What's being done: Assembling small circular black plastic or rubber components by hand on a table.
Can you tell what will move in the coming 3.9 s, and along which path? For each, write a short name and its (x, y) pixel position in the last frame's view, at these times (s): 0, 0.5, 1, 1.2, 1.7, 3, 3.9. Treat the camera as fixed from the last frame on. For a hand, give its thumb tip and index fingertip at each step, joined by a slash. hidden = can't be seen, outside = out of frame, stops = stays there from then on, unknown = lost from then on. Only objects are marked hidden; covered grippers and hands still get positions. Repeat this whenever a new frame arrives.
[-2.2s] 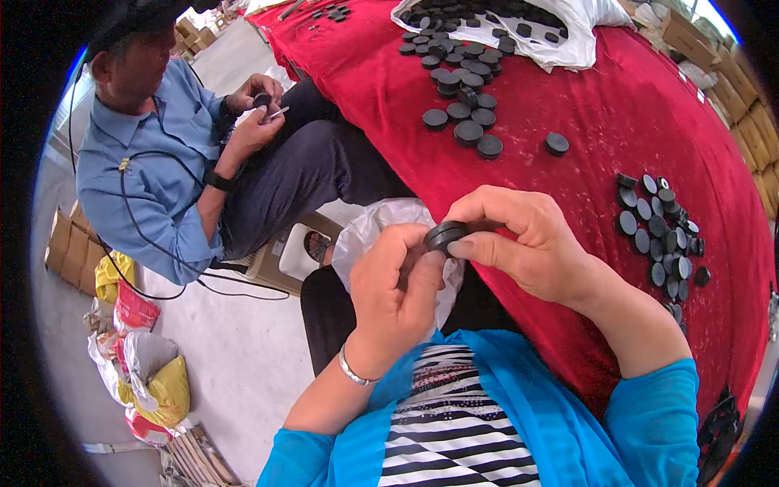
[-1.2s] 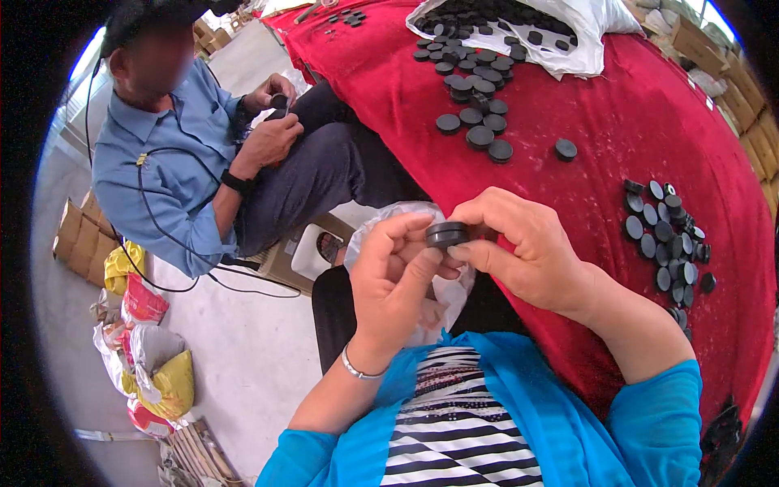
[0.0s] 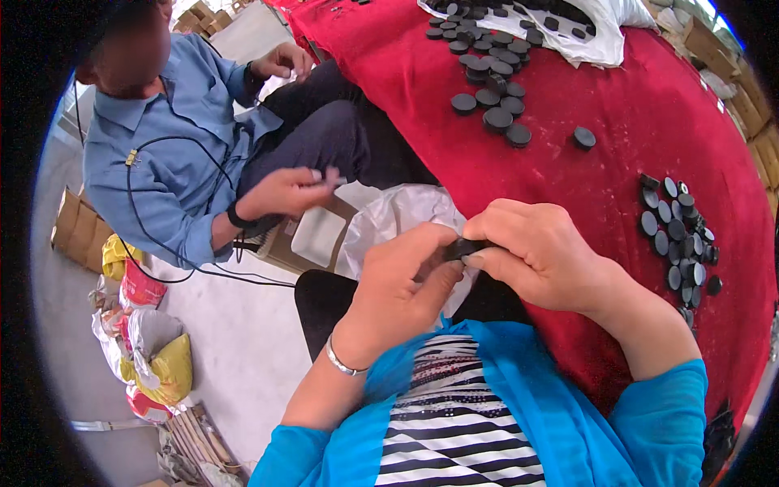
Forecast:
black round cap: (463, 248) (466, 243) (465, 225) (462, 223) (442, 223) (418, 211) (430, 215)
left hand: (456, 263)/(457, 247) (455, 249)/(463, 235) (441, 228)/(464, 220) (438, 225)/(459, 217) (413, 222)/(446, 216) (391, 216)/(415, 208) (405, 220)/(421, 210)
right hand: (479, 254)/(475, 237) (479, 253)/(477, 232) (481, 240)/(478, 219) (480, 242)/(472, 215) (489, 229)/(468, 201) (482, 248)/(484, 240) (473, 248)/(469, 231)

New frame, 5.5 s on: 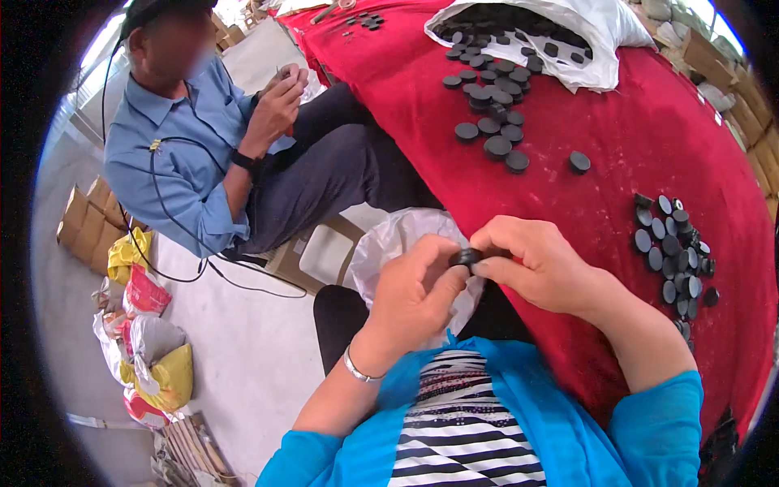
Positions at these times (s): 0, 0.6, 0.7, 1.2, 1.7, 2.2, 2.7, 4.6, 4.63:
black round cap: (465, 258) (468, 253) (469, 259) (468, 279) (465, 255) (455, 256) (457, 255) hidden hidden
black round cap: (579, 162) (579, 162) (579, 162) (579, 162) (579, 162) (579, 162) (579, 162) (538, 177) (539, 177)
left hand: (450, 264)/(455, 255) (460, 262)/(456, 257) (467, 274)/(456, 272) (474, 295)/(467, 296) (453, 266)/(469, 271) (439, 269)/(461, 246) (444, 269)/(450, 234) (485, 191)/(481, 154) (485, 190)/(482, 155)
right hand: (482, 268)/(481, 254) (485, 268)/(477, 250) (483, 266)/(475, 256) (479, 278)/(475, 276) (487, 261)/(468, 243) (476, 275)/(459, 240) (471, 278)/(449, 235) (527, 193)/(526, 165) (525, 191)/(524, 164)

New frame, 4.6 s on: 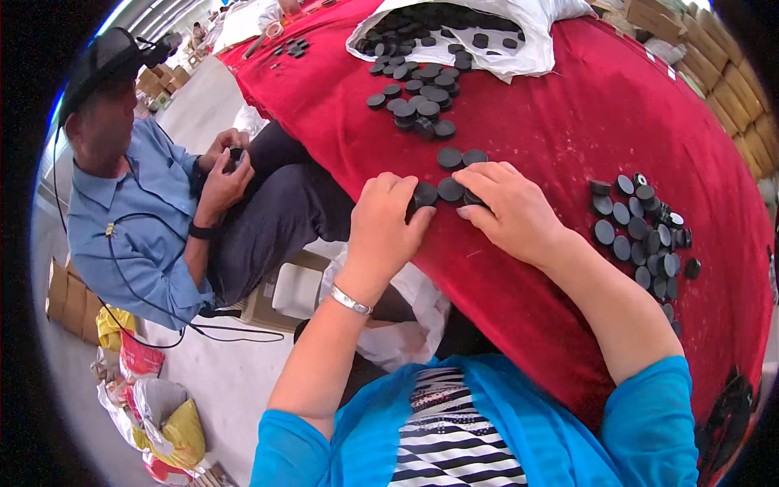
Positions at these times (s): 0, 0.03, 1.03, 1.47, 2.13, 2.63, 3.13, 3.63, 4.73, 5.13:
small stack of black caps: (422, 196) (423, 195) (406, 223) (390, 246) (455, 227) (449, 222) (437, 234) (403, 273) hidden hidden
black round cap: (449, 158) (449, 158) (449, 158) (449, 158) (449, 158) (449, 158) (449, 158) (449, 158) (444, 200) (451, 217)
left hand: (426, 214)/(414, 178) (426, 212)/(416, 177) (422, 230)/(423, 205) (367, 227)/(402, 236) (439, 241)/(432, 203) (408, 236)/(407, 220) (429, 257)/(414, 225) (406, 284)/(394, 251) (424, 147)/(425, 137) (432, 97)/(421, 87)
right hand: (469, 208)/(463, 180) (467, 207)/(461, 179) (465, 221)/(452, 191) (465, 216)/(452, 190) (453, 207)/(436, 209) (450, 235)/(425, 208) (445, 255)/(419, 202) (430, 297)/(390, 242) (460, 199)/(465, 193) (471, 172)/(474, 156)

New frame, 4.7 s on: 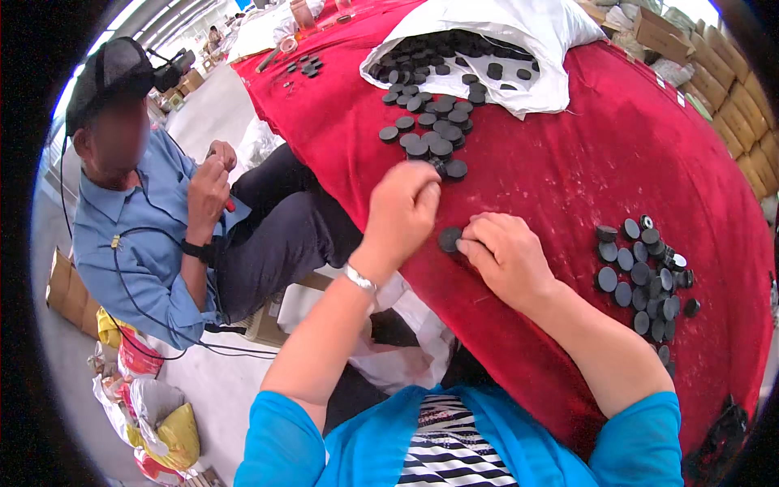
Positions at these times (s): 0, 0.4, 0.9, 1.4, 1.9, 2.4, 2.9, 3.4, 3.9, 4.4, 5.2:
black round cap: (450, 240) (457, 257) (457, 257) (457, 257) (457, 257) (457, 257) (457, 257) hidden hidden hidden (453, 261)
handful of black caps: (432, 144) (441, 139) (472, 186) (460, 181) stops
black round cap: hidden hidden hidden (446, 230) (436, 233) (425, 237) (414, 240) (425, 272) (426, 284) (399, 309) hidden
left hand: (434, 188)/(434, 177) (443, 131)/(432, 118) (475, 188)/(469, 165) (430, 234)/(434, 217) (457, 208)/(447, 183) (438, 226)/(436, 207) (403, 239)/(414, 226) (409, 256)/(430, 258) (408, 260)/(434, 269) (394, 290)/(405, 288) (462, 287)/(457, 243)
right hand: (467, 244)/(472, 237) (479, 216)/(482, 199) (489, 208)/(488, 189) (483, 212)/(475, 203) (479, 214)/(473, 204) (472, 228)/(471, 206) (468, 233)/(467, 210) (446, 283)/(438, 253) (439, 293)/(436, 260) (448, 274)/(443, 246) (481, 221)/(474, 205)

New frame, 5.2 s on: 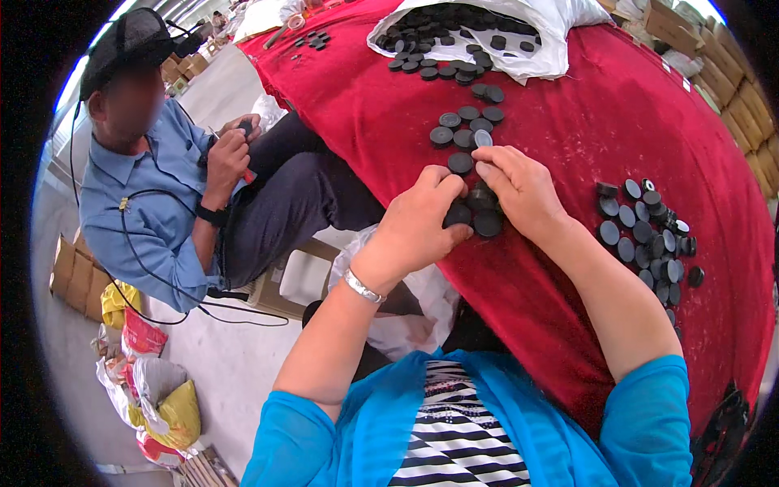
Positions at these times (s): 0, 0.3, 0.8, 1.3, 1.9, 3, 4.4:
black round cap: (458, 215) (450, 206) (430, 199) (432, 213) (430, 221) hidden hidden
black round cap: (487, 224) (487, 224) (487, 224) (487, 224) (473, 247) hidden hidden
handful of black caps: (466, 129) (466, 129) (466, 129) (466, 129) (466, 129) (466, 129) (504, 161)
black round cap: (482, 198) (482, 198) (482, 198) (482, 198) (440, 220) hidden hidden
left hand: (466, 235)/(461, 192) (450, 216)/(446, 189) (428, 206)/(431, 185) (426, 231)/(430, 193) (423, 236)/(428, 206) (403, 254)/(408, 244) (510, 167)/(520, 139)
right hand: (484, 170)/(478, 156) (474, 184)/(473, 173) (484, 175)/(484, 174) (473, 187)/(472, 183) (473, 262)/(462, 198) (439, 256)/(426, 239) (437, 251)/(429, 243)

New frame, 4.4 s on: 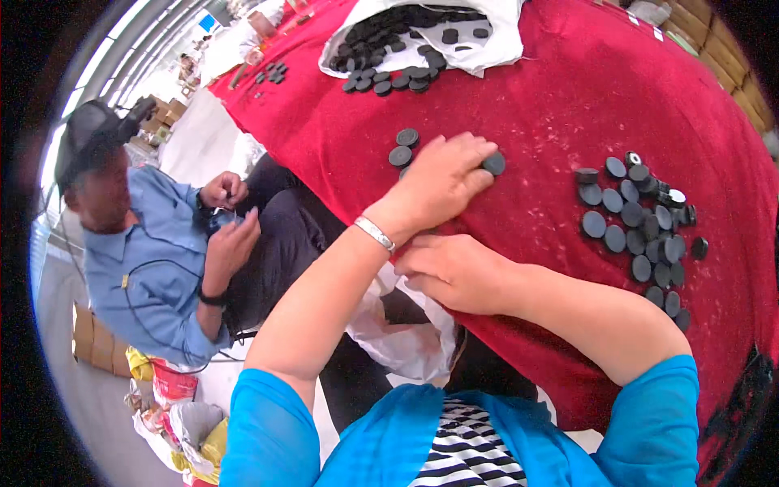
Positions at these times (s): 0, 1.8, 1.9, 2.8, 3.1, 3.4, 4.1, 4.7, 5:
handful of black caps: (469, 168) (457, 193) (457, 193) hidden hidden hidden hidden hidden hidden
black round cap: (492, 163) (462, 143) (461, 140) (473, 142) stops
pair of black caps: hidden hidden hidden (441, 208) (428, 199) (424, 193) (415, 238) (393, 257) (400, 312)
left hand: (478, 172)/(483, 139) (444, 223)/(435, 187) (448, 224)/(443, 189) (439, 228)/(437, 192) (433, 216)/(424, 190) (435, 213)/(423, 191) (396, 211)/(424, 221) (371, 237)/(409, 244) (384, 292)/(382, 294)
right hand: (412, 278)/(405, 271) (475, 165)/(465, 150) (476, 163)/(467, 151) (464, 186)/(456, 175) (462, 189)/(457, 174) (448, 199)/(439, 179) (440, 228)/(418, 212) (444, 202)/(435, 190) (475, 174)/(466, 163)

